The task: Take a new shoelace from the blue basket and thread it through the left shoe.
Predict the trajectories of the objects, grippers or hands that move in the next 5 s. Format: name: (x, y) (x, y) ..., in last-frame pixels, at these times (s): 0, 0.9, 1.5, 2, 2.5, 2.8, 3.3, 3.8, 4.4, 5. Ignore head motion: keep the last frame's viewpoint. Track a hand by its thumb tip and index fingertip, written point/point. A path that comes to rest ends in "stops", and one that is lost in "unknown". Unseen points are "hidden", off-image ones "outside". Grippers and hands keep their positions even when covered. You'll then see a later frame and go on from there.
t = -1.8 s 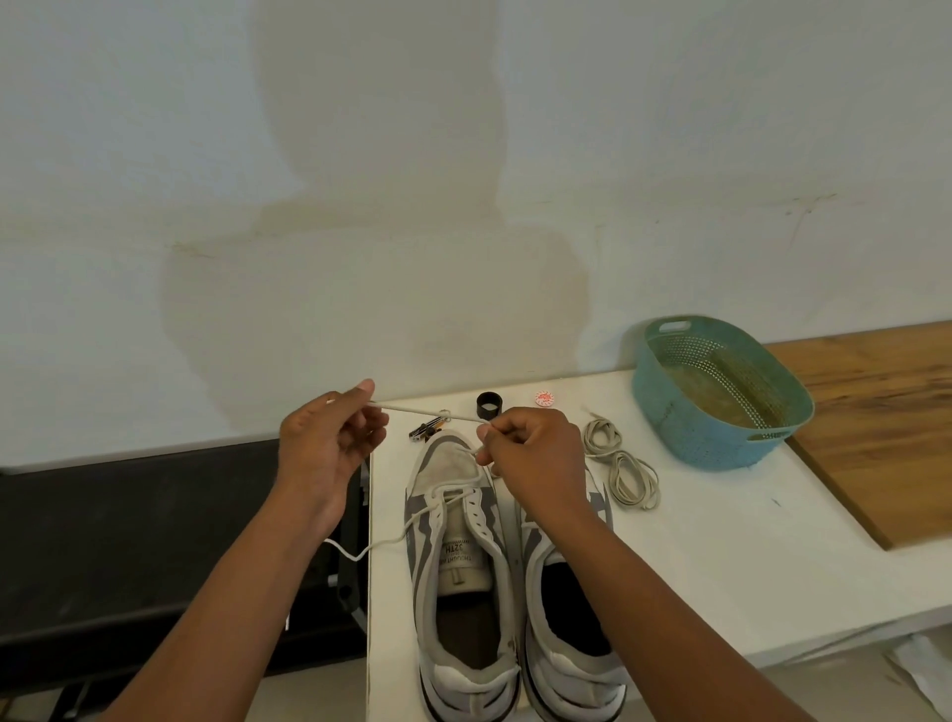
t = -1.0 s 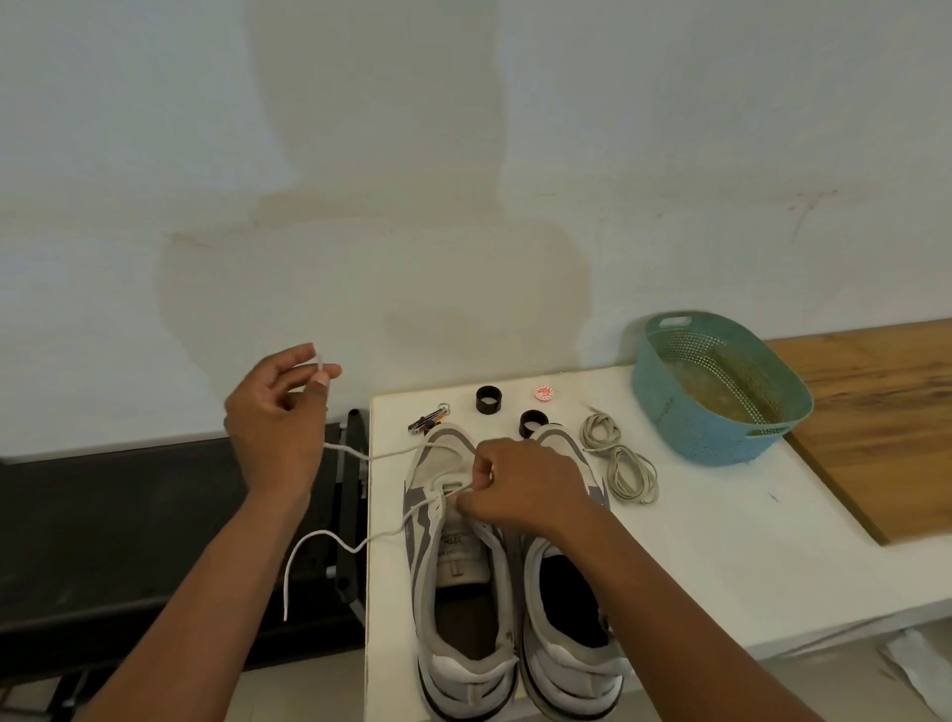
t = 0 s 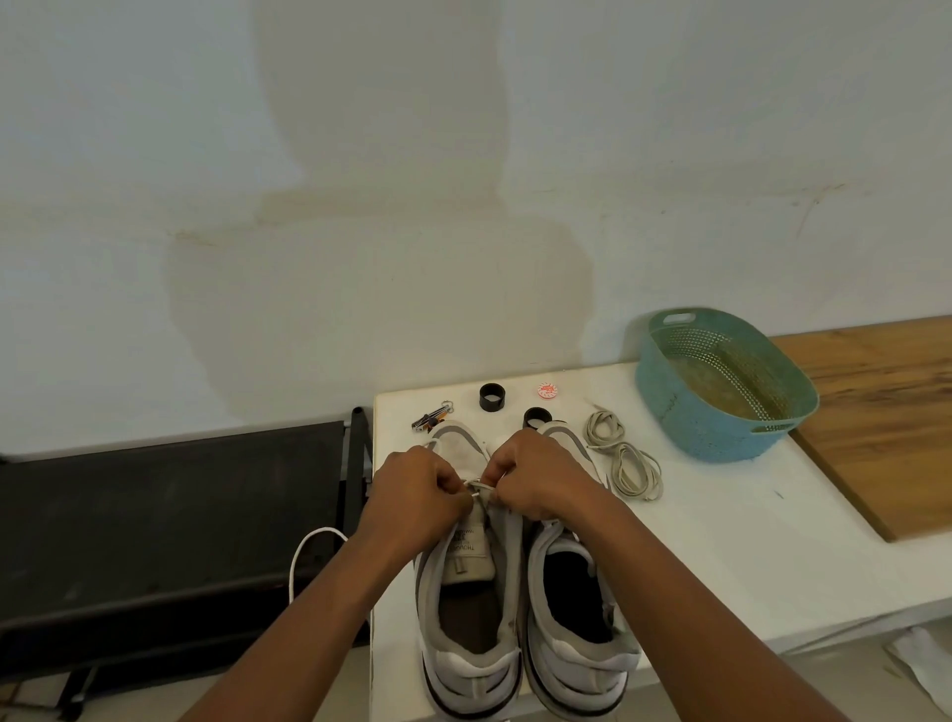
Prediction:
white shoelace: (474, 488) (477, 479) (476, 480) (475, 483) (473, 479) (466, 480) (443, 493) (439, 495) (438, 488) (444, 493)
left hand: (466, 488)/(467, 495) (472, 494)/(452, 457) (475, 495)/(439, 438) (475, 496)/(437, 440) (465, 498)/(436, 441) (449, 464)/(424, 486) (421, 507)/(427, 511) (424, 506)/(432, 512) (394, 452)/(399, 462) (427, 507)/(426, 509)
right hand: (499, 493)/(480, 488) (512, 415)/(504, 435) (500, 449)/(498, 454) (493, 477)/(499, 479) (520, 437)/(531, 450) (540, 415)/(513, 401) (450, 486)/(451, 484) (443, 489)/(448, 492) (459, 506)/(458, 443) (459, 509)/(477, 437)

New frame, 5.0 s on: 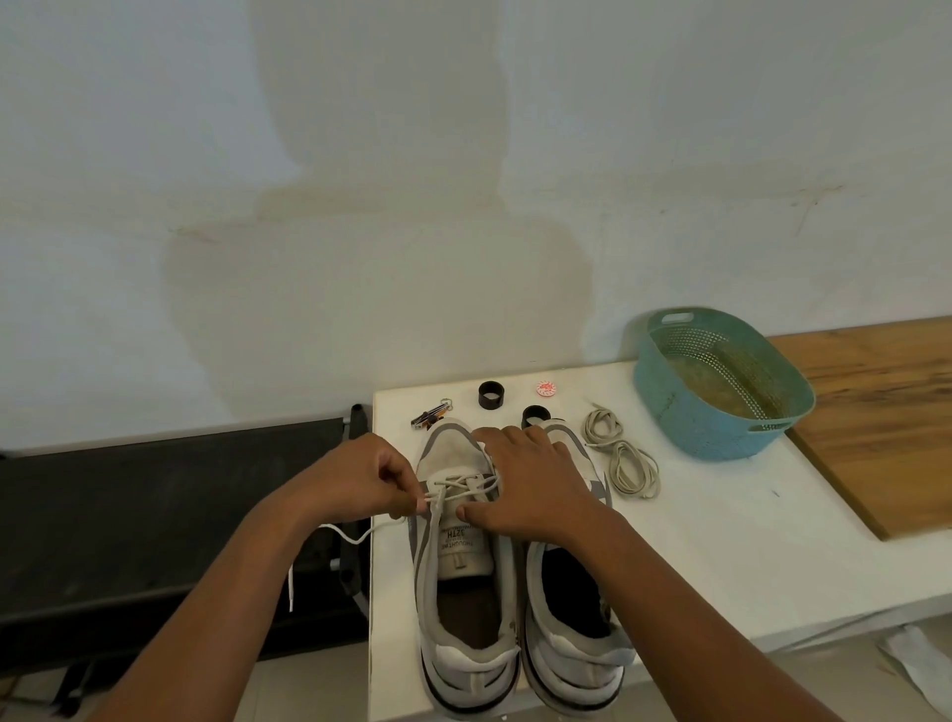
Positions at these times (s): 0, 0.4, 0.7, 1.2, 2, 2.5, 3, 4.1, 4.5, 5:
white shoelace: (443, 490) (433, 487) (426, 488) (429, 490) (431, 483) (443, 479) (455, 476) (475, 479) stops
left hand: (426, 503)/(425, 506) (395, 437)/(393, 444) (362, 434)/(359, 433) (433, 456)/(401, 497) (425, 406)/(416, 447) (442, 408)/(433, 456) (408, 394)/(410, 439) (470, 479)/(474, 444) (475, 505)/(485, 452) (479, 502)/(487, 448)
right hand: (458, 506)/(476, 434) (462, 504)/(473, 459) (466, 502)/(474, 458) (459, 511)/(464, 458) (435, 460)/(427, 434) (441, 437)/(439, 405) (488, 404)/(488, 427) (504, 498)/(486, 495) stops

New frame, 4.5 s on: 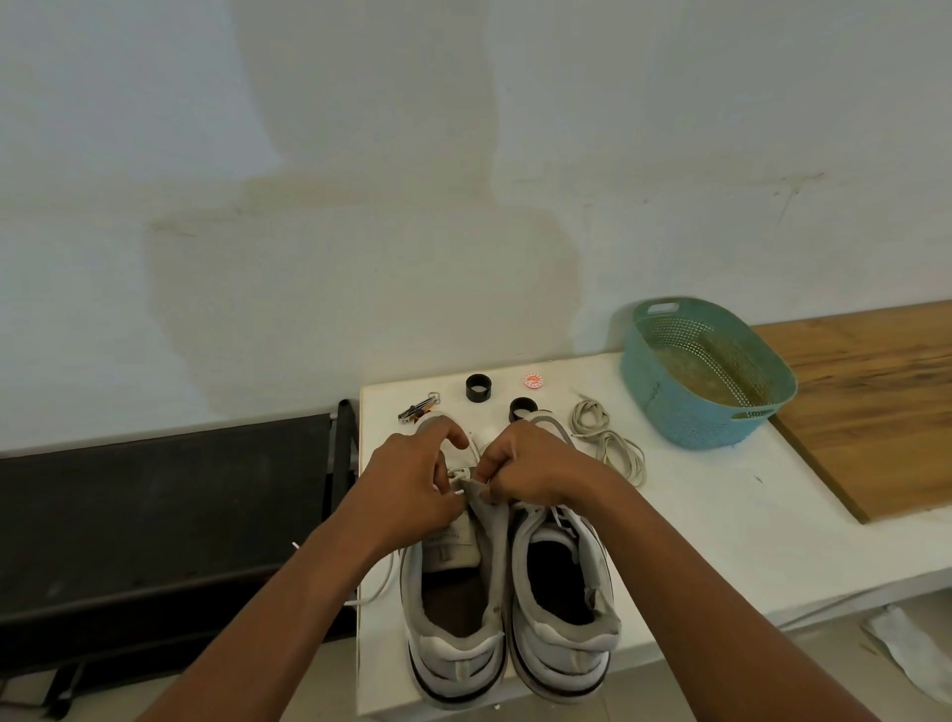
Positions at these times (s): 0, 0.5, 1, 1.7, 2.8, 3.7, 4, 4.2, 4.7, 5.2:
white shoelace: (460, 475) (464, 475) (466, 476) (461, 474) (458, 477) (448, 476) (448, 477) (447, 477) (432, 486) (430, 488)
left hand: (461, 497)/(470, 444) (465, 494)/(472, 440) (464, 489)/(477, 440) (434, 480)/(465, 426) (435, 487)/(431, 467) (458, 426)/(459, 415) (456, 426)/(454, 421) (435, 412)/(434, 415) (408, 500)/(416, 506) (409, 504)/(418, 506)
right hand: (489, 494)/(472, 485) (488, 495)/(470, 486) (480, 485)/(479, 488) (492, 421)/(490, 425) (486, 470)/(489, 472) (473, 437)/(465, 346) (460, 432)/(455, 352) (459, 419)/(452, 407) (449, 488)/(447, 489) (438, 501)/(445, 499)

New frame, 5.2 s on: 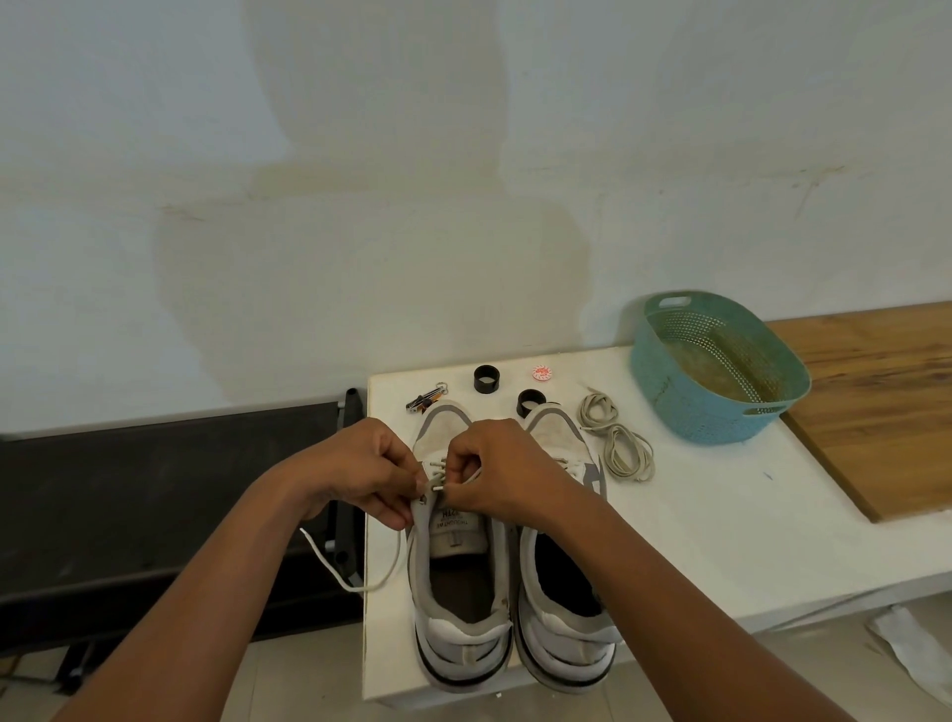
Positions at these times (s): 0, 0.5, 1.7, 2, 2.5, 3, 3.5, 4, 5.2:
white shoelace: (437, 478) (434, 479) (443, 472) (445, 474) (444, 471) (451, 467) (452, 469) (437, 473) (475, 481)
left hand: (416, 493)/(425, 495) (422, 488)/(429, 493) (408, 484)/(399, 488) (434, 476)/(410, 508) (429, 453)/(420, 475) (401, 358)/(397, 406) (386, 356)/(390, 396) (368, 340)/(377, 363) (469, 487)/(470, 488)
right hand: (446, 490)/(452, 489) (433, 489)/(442, 488) (471, 501)/(465, 418) (464, 501)/(460, 424) (462, 457)/(438, 408) (457, 396)/(460, 382) (466, 395)/(460, 400) (453, 453)/(476, 458) (491, 483)/(486, 483)

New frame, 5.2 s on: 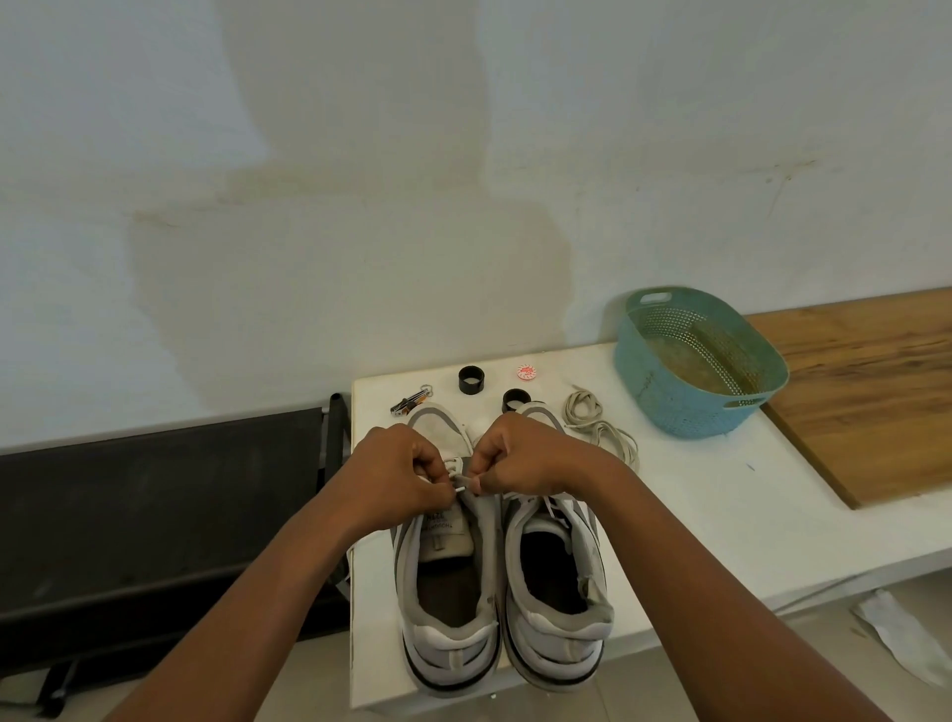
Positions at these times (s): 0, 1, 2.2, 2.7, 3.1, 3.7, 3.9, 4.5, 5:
white shoelace: (460, 482) (460, 477) (454, 472) (452, 470) (454, 470) (447, 472) (444, 473) (422, 488) (421, 493)
left hand: (453, 488)/(455, 489) (469, 486)/(462, 489) (465, 484)/(458, 453) (438, 480)/(451, 440) (439, 493)/(447, 438) (428, 497)/(410, 509) (411, 501)/(413, 510) (401, 502)/(409, 506) (394, 504)/(405, 509)
right hand: (476, 484)/(471, 483) (471, 487)/(465, 482) (493, 417)/(492, 430) (477, 474)/(481, 480) (493, 393)/(492, 407) (499, 408)/(496, 422) (470, 412)/(452, 399) (438, 480)/(421, 482) (433, 500)/(434, 499)

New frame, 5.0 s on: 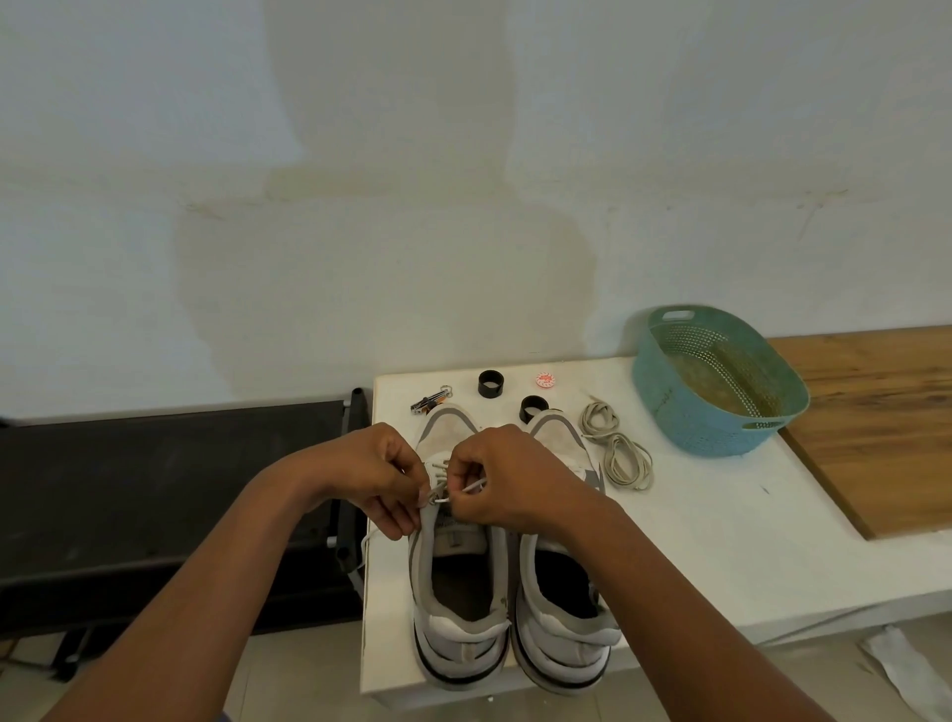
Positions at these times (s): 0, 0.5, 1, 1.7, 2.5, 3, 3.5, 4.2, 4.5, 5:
left hand: (414, 499)/(424, 504) (414, 500)/(424, 505) (413, 501)/(424, 505) (410, 503)/(427, 500) (426, 508)/(436, 499) (418, 500)/(427, 499) (403, 416)/(391, 425) (428, 471)/(394, 561) (419, 516)/(414, 505) (442, 395)/(410, 446)
right hand: (453, 497)/(454, 496) (450, 496)/(452, 496) (448, 495)/(451, 494) (440, 489)/(444, 490) (436, 499)/(450, 494) (423, 497)/(430, 476) (464, 514)/(455, 434) (470, 512)/(467, 447) (469, 484)/(468, 442) (442, 463)/(438, 411)

